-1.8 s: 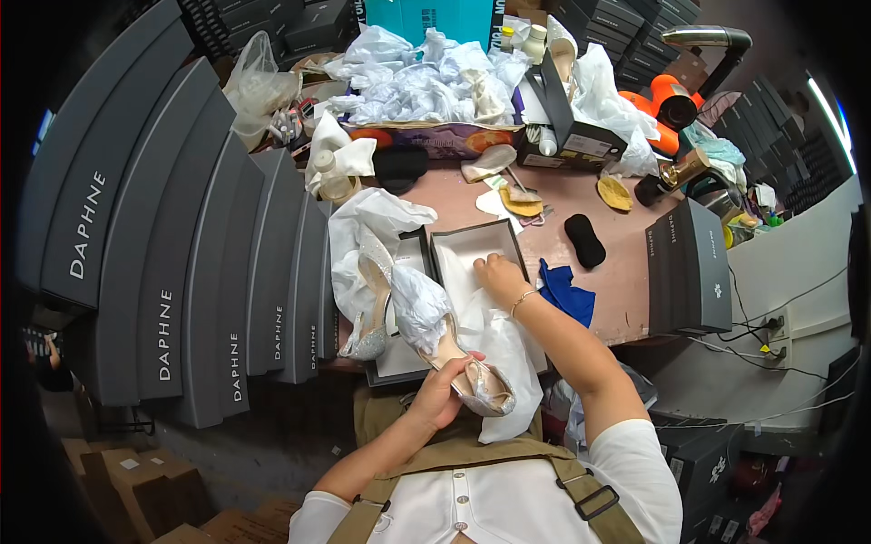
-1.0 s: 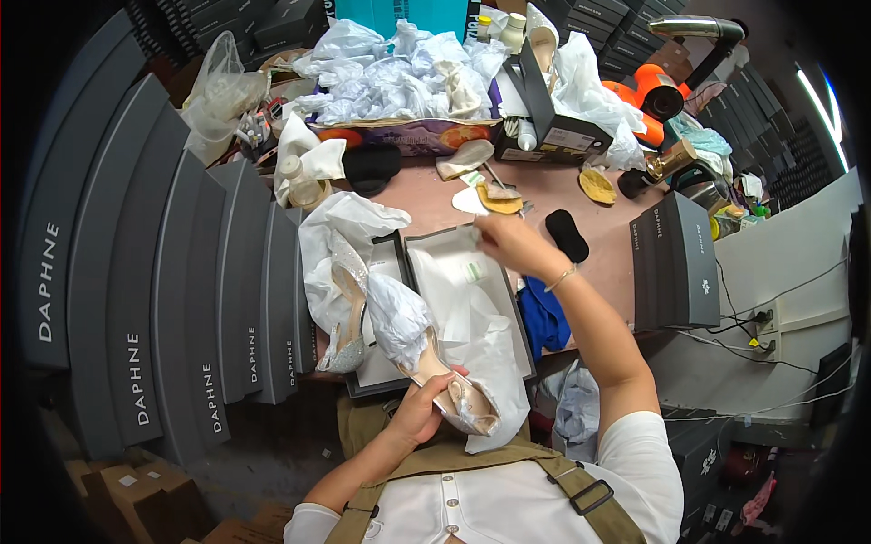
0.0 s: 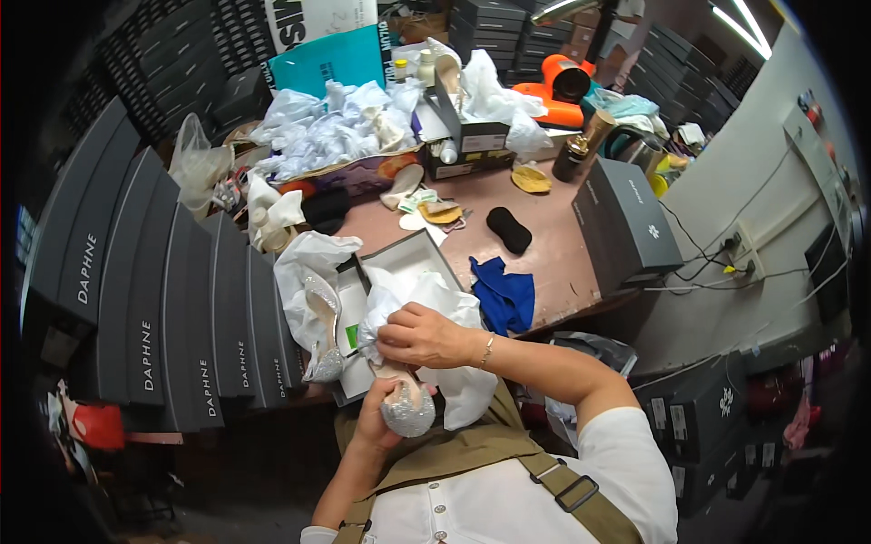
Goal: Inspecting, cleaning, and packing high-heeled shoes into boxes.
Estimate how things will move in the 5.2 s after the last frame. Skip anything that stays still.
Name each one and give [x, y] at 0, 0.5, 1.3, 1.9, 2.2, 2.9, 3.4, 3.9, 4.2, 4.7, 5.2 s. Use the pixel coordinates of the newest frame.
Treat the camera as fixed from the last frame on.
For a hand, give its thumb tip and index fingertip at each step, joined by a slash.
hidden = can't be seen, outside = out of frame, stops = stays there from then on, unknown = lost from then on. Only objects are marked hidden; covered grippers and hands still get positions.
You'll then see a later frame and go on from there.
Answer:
silver rhinestone high-heeled shoe: [399, 378] [397, 377] [370, 364] [389, 406] [377, 403] [386, 379] [364, 400] [368, 410] [367, 415] [367, 420] [355, 347]
crumpled white tissue wrap: [382, 320] [366, 317] [400, 289] [410, 285] stops
left hand: [387, 376]/[415, 370] [392, 383]/[417, 383] [368, 387]/[385, 370] [308, 357]/[346, 332] [306, 354]/[346, 335] [378, 412]/[381, 380] [362, 397]/[388, 406] [372, 404]/[394, 407] [362, 413]/[383, 405] [367, 415]/[386, 415] [336, 351]/[344, 335]
right hand: [400, 358]/[386, 347] [403, 325]/[382, 279] [424, 310]/[418, 301] [357, 405]/[357, 375] [346, 409]/[341, 368] [373, 406]/[362, 337] [392, 368]/[380, 311] [396, 391]/[376, 337] [402, 402]/[375, 350] [401, 398]/[382, 340] [394, 413]/[377, 359]

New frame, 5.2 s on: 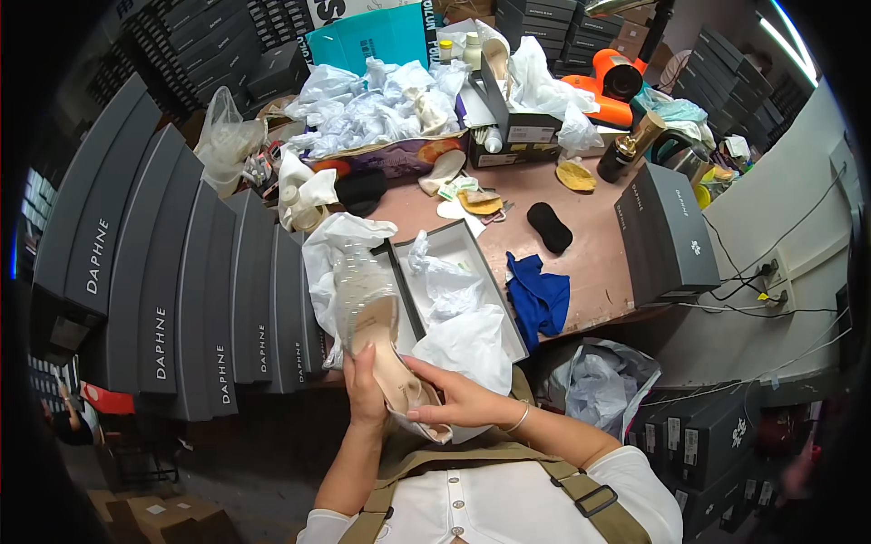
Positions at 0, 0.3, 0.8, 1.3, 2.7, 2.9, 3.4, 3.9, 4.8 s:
silver rhinestone high-heeled shoe: [381, 340] [394, 364] [406, 348] [405, 357] [405, 381] [406, 381] stops
glue tube: [491, 139] [491, 139] [495, 143] [483, 170] [438, 290] [437, 292] [439, 293] [440, 292] [453, 269]
left hand: [361, 343]/[370, 325] [350, 298]/[383, 283] [380, 274]/[419, 289] [377, 279]/[409, 285] [387, 305]/[410, 318] [389, 306]/[413, 319] [393, 306]/[415, 317] [394, 306]/[418, 316] [379, 311]/[405, 320]
right hand: [415, 411]/[402, 354] [427, 418]/[414, 380] [506, 141]/[502, 153] [497, 199]/[482, 189] [435, 324]/[450, 280] [429, 320]/[444, 283] [430, 320]/[444, 282] [433, 320]/[444, 282] [456, 262]/[429, 268]

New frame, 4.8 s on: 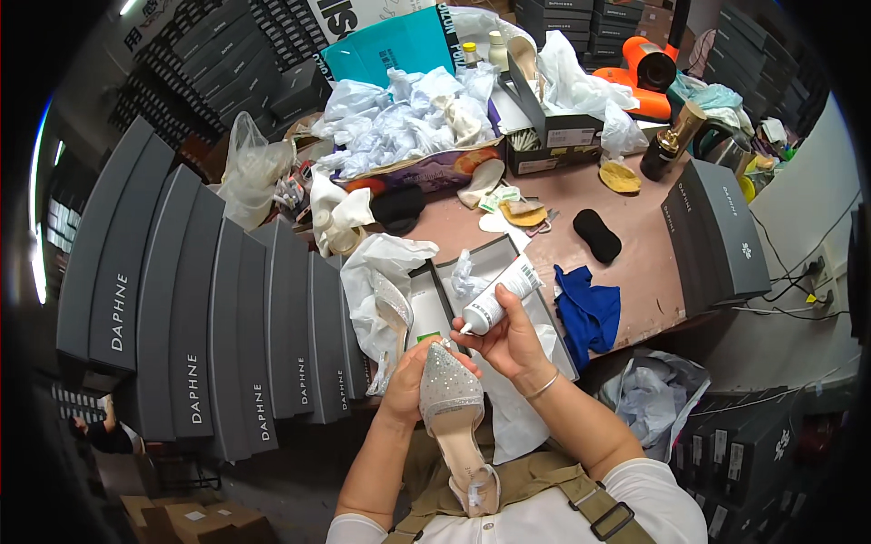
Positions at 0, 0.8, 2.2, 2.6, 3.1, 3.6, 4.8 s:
silver rhinestone high-heeled shoe: [455, 419] [455, 420] [456, 421] [456, 421] [457, 421] [457, 421] [445, 380]
glue tube: [499, 295] [506, 294] [509, 292] [510, 292] [510, 292] [525, 286] [537, 168]
left hand: [422, 343]/[450, 350] [422, 341]/[453, 353] [424, 342]/[453, 350] [428, 341]/[454, 350] [429, 340]/[454, 350] [427, 340]/[451, 350] [412, 311]/[437, 321]
right hand: [502, 285]/[473, 291] [505, 287]/[480, 291] [504, 289]/[481, 291] [506, 289]/[483, 289] [506, 289]/[483, 289] [489, 309]/[487, 293] [559, 167]/[526, 170]

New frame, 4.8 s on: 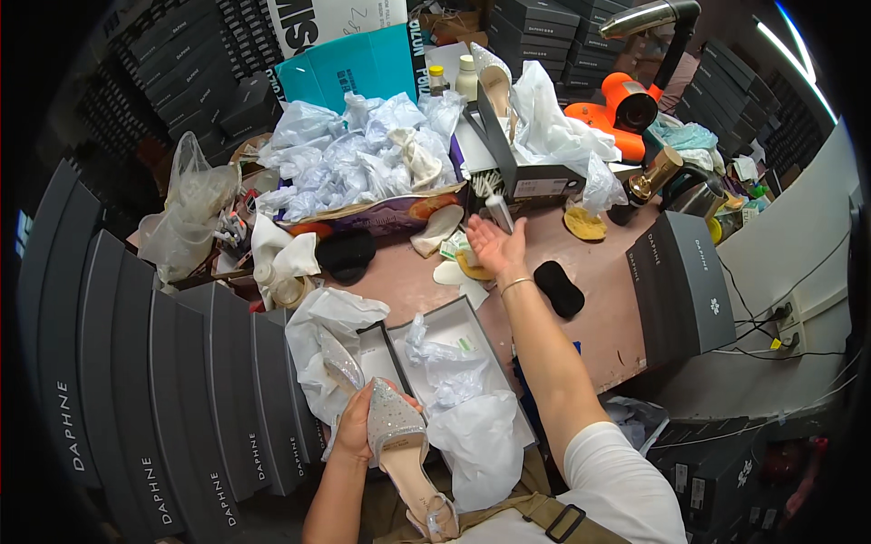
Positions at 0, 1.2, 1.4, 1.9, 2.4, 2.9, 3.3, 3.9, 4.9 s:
silver rhinestone high-heeled shoe: [403, 452] [391, 438] [392, 437] [392, 470] [393, 513] [394, 506] [394, 507] [395, 508] [397, 520]
glue tube: [499, 214] [490, 231] stops
left hand: [365, 380]/[391, 391] [346, 381]/[389, 391] [346, 378]/[392, 390] [329, 425]/[403, 416] [326, 469]/[407, 443] [340, 448]/[402, 433] [349, 446]/[407, 438] [352, 450]/[411, 437] [321, 475]/[416, 477]
right hand: [523, 213]/[487, 215] [423, 279]/[415, 273] [421, 279]/[410, 272] [455, 307]/[431, 298] [409, 467]/[385, 442] [402, 465]/[382, 441] [404, 463]/[384, 440] [405, 460]/[384, 442] [441, 444]/[428, 429]

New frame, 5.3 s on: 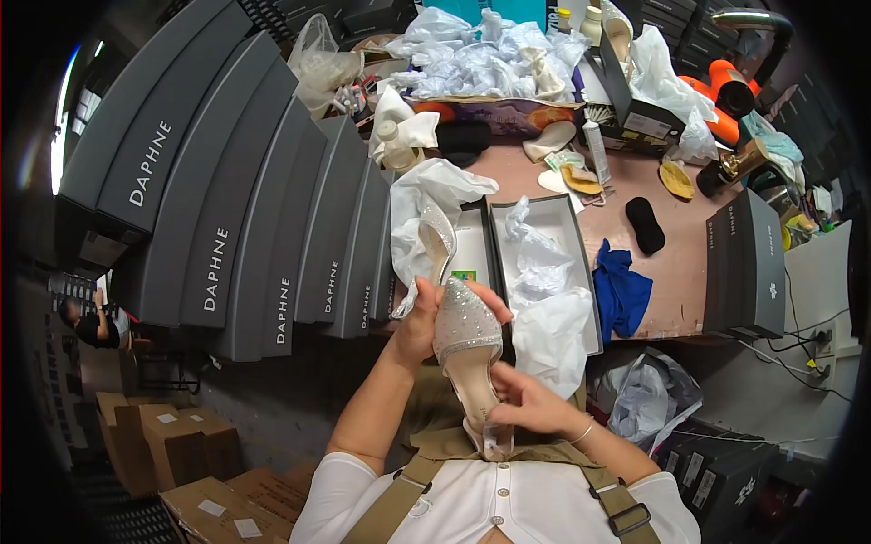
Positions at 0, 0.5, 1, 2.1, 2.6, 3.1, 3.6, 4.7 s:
silver rhinestone high-heeled shoe: [471, 358] [476, 323] [482, 349] [469, 360] [488, 312] [500, 282] [501, 276] [518, 284]
left hand: [405, 273]/[490, 293] [477, 353]/[475, 326] [455, 370]/[463, 353] [448, 369]/[473, 371] [478, 333]/[488, 314] [502, 324]/[484, 293] [502, 314]/[484, 285] [501, 343]/[483, 301]
right hand: [489, 401]/[480, 355] [496, 372]/[488, 340] [538, 318]/[535, 275] [552, 315]/[551, 285] [522, 371]/[532, 314] [509, 390]/[519, 321] [510, 374]/[519, 312] [529, 383]/[518, 311]

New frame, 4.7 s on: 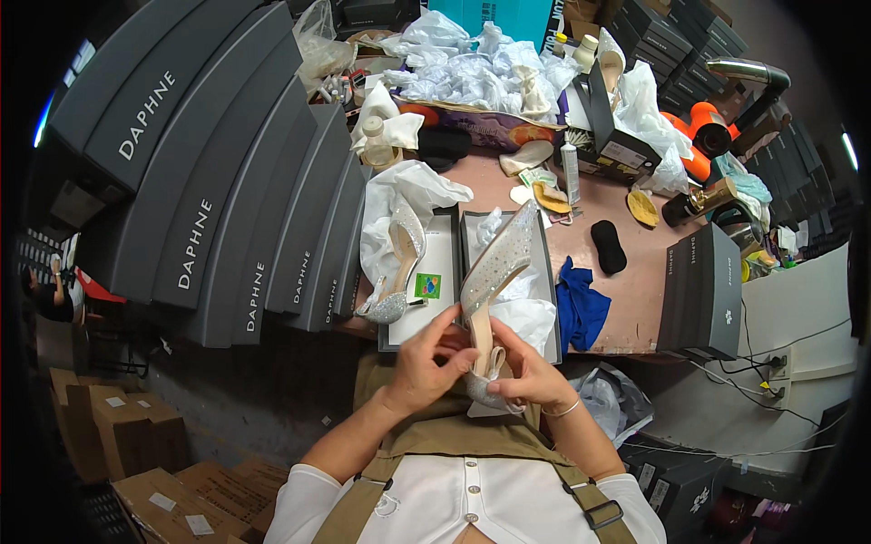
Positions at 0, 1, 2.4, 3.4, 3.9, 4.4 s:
silver rhinestone high-heeled shoe: [490, 292] [534, 237] [593, 267] [521, 244] stops
silver rhinestone high-heeled shoe: [400, 262] [430, 265] [447, 291] stops
crumpled white tissue wrap: [493, 234] [493, 234] [558, 245] [466, 339] [466, 390] [397, 346]
left hand: [470, 348]/[454, 305] [431, 293]/[438, 280] [471, 229]/[483, 214] [385, 305]/[375, 260] [433, 291]/[435, 276] [341, 294]/[355, 287]
right hand: [494, 388]/[485, 318] [520, 282]/[532, 252] [568, 315]/[580, 279] [503, 353]/[497, 339] [479, 332]/[484, 317] [699, 302]/[692, 281]

